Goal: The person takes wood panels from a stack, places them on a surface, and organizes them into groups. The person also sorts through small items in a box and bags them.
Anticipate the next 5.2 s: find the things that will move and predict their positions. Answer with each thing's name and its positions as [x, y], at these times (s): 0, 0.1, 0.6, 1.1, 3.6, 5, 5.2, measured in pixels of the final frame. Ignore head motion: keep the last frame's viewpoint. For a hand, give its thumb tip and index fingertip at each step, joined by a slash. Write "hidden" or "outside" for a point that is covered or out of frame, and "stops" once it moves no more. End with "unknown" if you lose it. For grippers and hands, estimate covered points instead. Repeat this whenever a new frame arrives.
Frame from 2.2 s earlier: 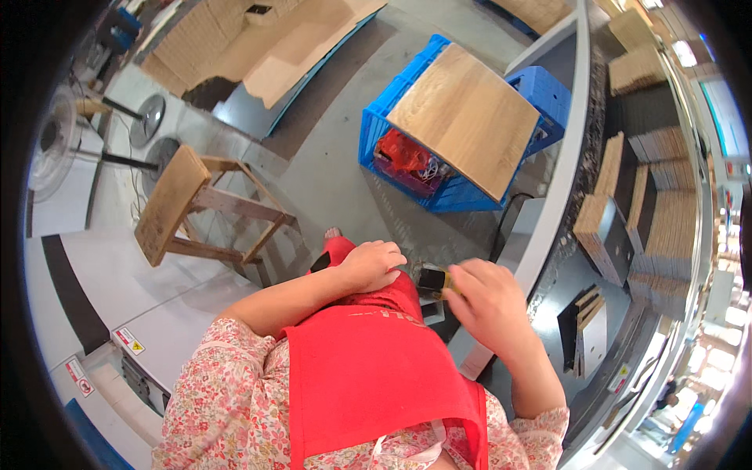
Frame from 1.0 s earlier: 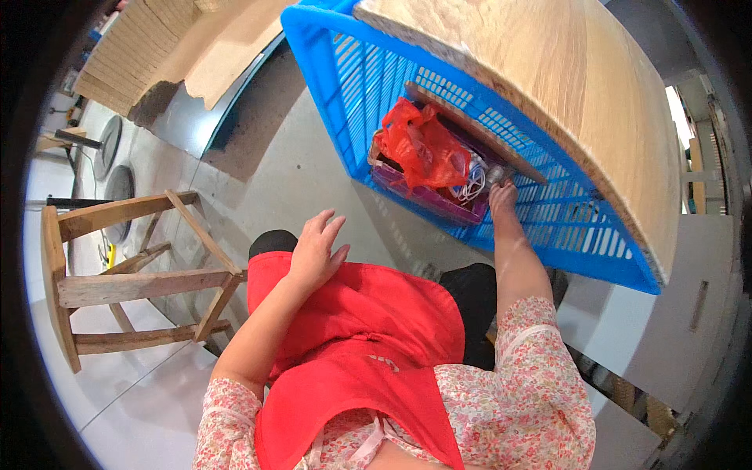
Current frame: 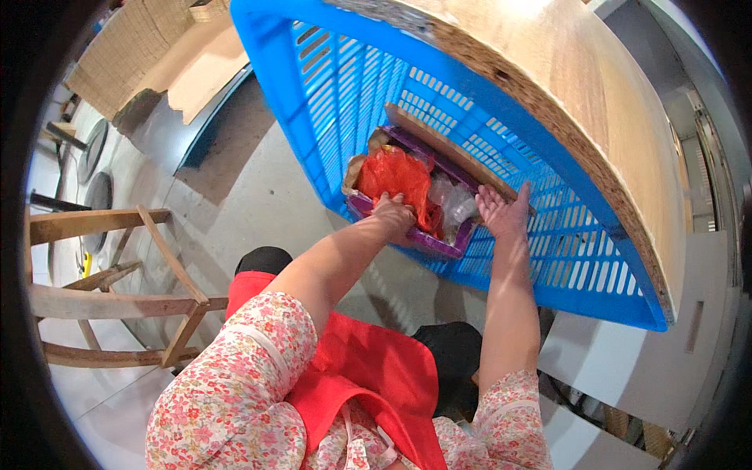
small wood-grain board: [456, 156] [464, 159] [446, 165] [421, 190] [519, 282] stops
red plastic bag: [397, 180] [405, 180] [401, 201] hidden hidden hidden hidden
purple cardboard box: [417, 195] [420, 196] [404, 226] hidden hidden hidden hidden
left hand: [405, 247]/[406, 226] [410, 243]/[414, 224] [385, 227]/[399, 205] [309, 290]/[311, 269] unknown
right hand: [522, 184]/[492, 188] [518, 178]/[492, 181] [492, 214]/[485, 203] [440, 282]/[439, 278] unknown

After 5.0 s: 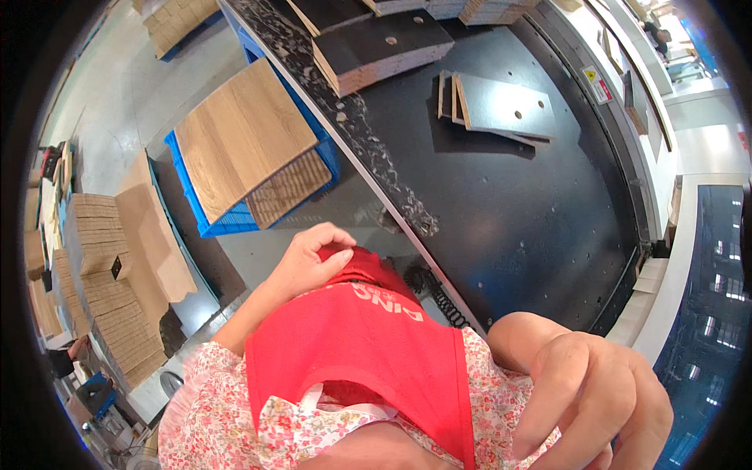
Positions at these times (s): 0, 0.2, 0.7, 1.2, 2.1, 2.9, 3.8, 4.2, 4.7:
bunch of black drilled panels: [491, 114] [491, 114] [491, 114] [491, 114] [492, 121] [533, 204] [618, 197] [626, 210] [632, 207]
black drilled panel: [508, 107] [508, 107] [508, 107] [508, 107] [494, 108] [547, 200] [626, 196] [635, 208] [638, 207]
left hand: [347, 255]/[349, 246] [371, 240]/[373, 233] [406, 199]/[409, 193] [380, 208]/[381, 202] [465, 117]/[445, 67] [514, 197]/[535, 145] [509, 160]/[512, 150] [507, 165]/[513, 157] [507, 166]/[512, 159]
right hand: outside outside [582, 467]/outside [666, 440]/[638, 462] [501, 135]/[512, 93] [536, 204]/[553, 176] [622, 203]/[634, 201] [628, 211]/[641, 215] [628, 206]/[645, 201]

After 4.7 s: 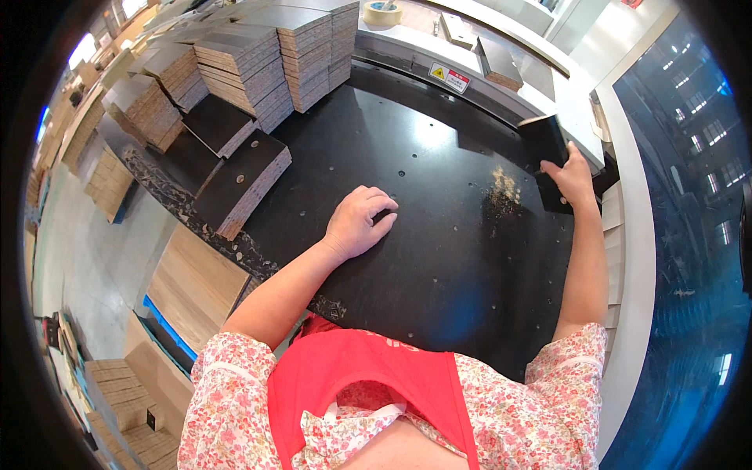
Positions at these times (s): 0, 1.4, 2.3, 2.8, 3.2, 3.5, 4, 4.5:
bunch of black drilled panels: [550, 162] [571, 187] [434, 165] [445, 176] [441, 179] [443, 179] [442, 181] [437, 177]
black drilled panel: [555, 157] [576, 181] [438, 146] [437, 148] [437, 104] [454, 134] [444, 146] [433, 141]
right hand: [542, 165]/[559, 147] [563, 186]/[574, 172] [452, 185]/[454, 148] [434, 150]/[429, 128] [453, 87]/[458, 49] [495, 164]/[495, 130] [479, 168]/[467, 153] [450, 189]/[464, 178]

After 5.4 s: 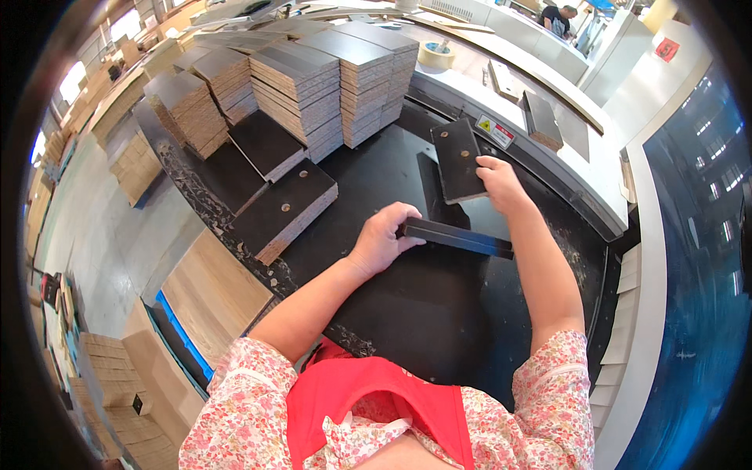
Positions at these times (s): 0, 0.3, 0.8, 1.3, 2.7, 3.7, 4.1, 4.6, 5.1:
bunch of black drilled panels: [456, 239] [442, 238] [446, 209] [472, 205] [503, 150] [473, 195] [462, 184] [354, 219] [282, 213]
black drilled panel: [458, 161] [408, 148] [393, 148] stops
left hand: [417, 239]/[414, 217] [420, 241]/[417, 216] [425, 222]/[423, 183] [362, 259]/[361, 242] [357, 264]/[356, 257] [355, 264]/[354, 258] [358, 264]/[356, 253] [329, 225]/[308, 204] [251, 220]/[232, 208]
right hand: [476, 171]/[472, 160] [425, 154]/[420, 150] [462, 232]/[462, 197] [480, 201]/[485, 174] [514, 165]/[522, 141] [498, 199]/[493, 171] [491, 196]/[483, 171] [396, 204]/[389, 165] [333, 216]/[329, 192]

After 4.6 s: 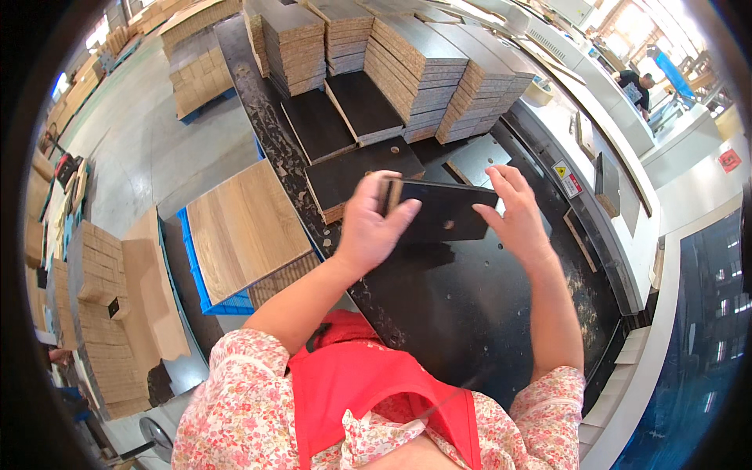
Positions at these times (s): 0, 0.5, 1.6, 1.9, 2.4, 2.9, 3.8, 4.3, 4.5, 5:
bunch of black drilled panels: [437, 211] [363, 178] [365, 163] stops
black drilled panel: [584, 237] [584, 237] [583, 241] [546, 221] [475, 228] stops
plain black panel: [364, 105] [364, 105] [364, 105] [364, 105] [364, 105] [350, 89] [548, 258] [586, 316] [599, 310] [590, 315]
left hand: [412, 208]/[399, 180] [328, 172]/[310, 154] [346, 241]/[335, 213] [348, 243]/[337, 217] [394, 264]/[396, 251] [394, 259]/[392, 249] [394, 264]/[401, 250] [429, 279]/[450, 249] [421, 275]/[441, 243] [401, 286]/[411, 254]
right hand: [476, 212]/[484, 175] [409, 200]/[416, 177] [569, 237]/[572, 237] [538, 241]/[541, 237] [424, 173]/[438, 153] [366, 113]/[378, 100] [553, 285]/[557, 268] [584, 325]/[593, 321] [595, 319]/[603, 316] [594, 327]/[595, 327]

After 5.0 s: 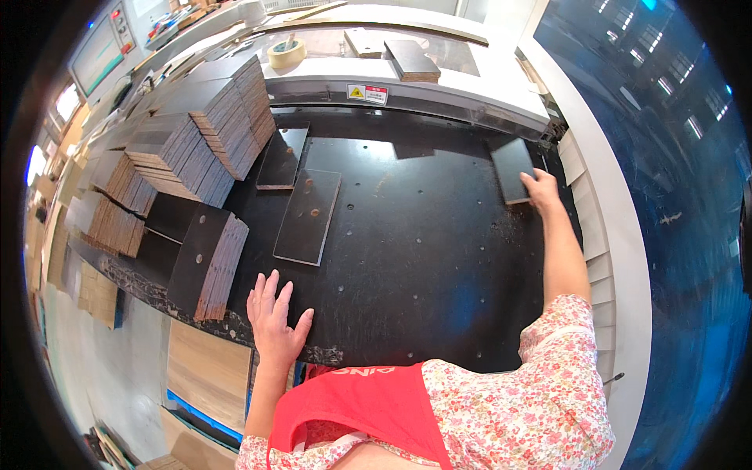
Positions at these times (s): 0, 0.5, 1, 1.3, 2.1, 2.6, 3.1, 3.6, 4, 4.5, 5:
plain black panel: [513, 170] [467, 224] [545, 172] [531, 160] [483, 199] [485, 192] [508, 200] [514, 174] [532, 149] [536, 149] hidden
left hand: [311, 311]/[293, 283] [300, 310]/[288, 289] [297, 307]/[289, 290] [297, 307]/[290, 290] [297, 307]/[290, 291] [295, 307]/[289, 292] [296, 308]/[288, 292] [293, 308]/[287, 293] [287, 311]/[283, 297] [286, 308]/[282, 297] [275, 288]/[269, 290]
right hand: [526, 176]/[529, 174] [500, 223]/[499, 203] [565, 180]/[559, 185] [555, 175]/[546, 176] [518, 193]/[513, 188] [520, 194]/[514, 188] [495, 214]/[497, 207] [504, 191]/[514, 191] [526, 156]/[534, 159] [505, 144]/[524, 155] [516, 114]/[539, 127]

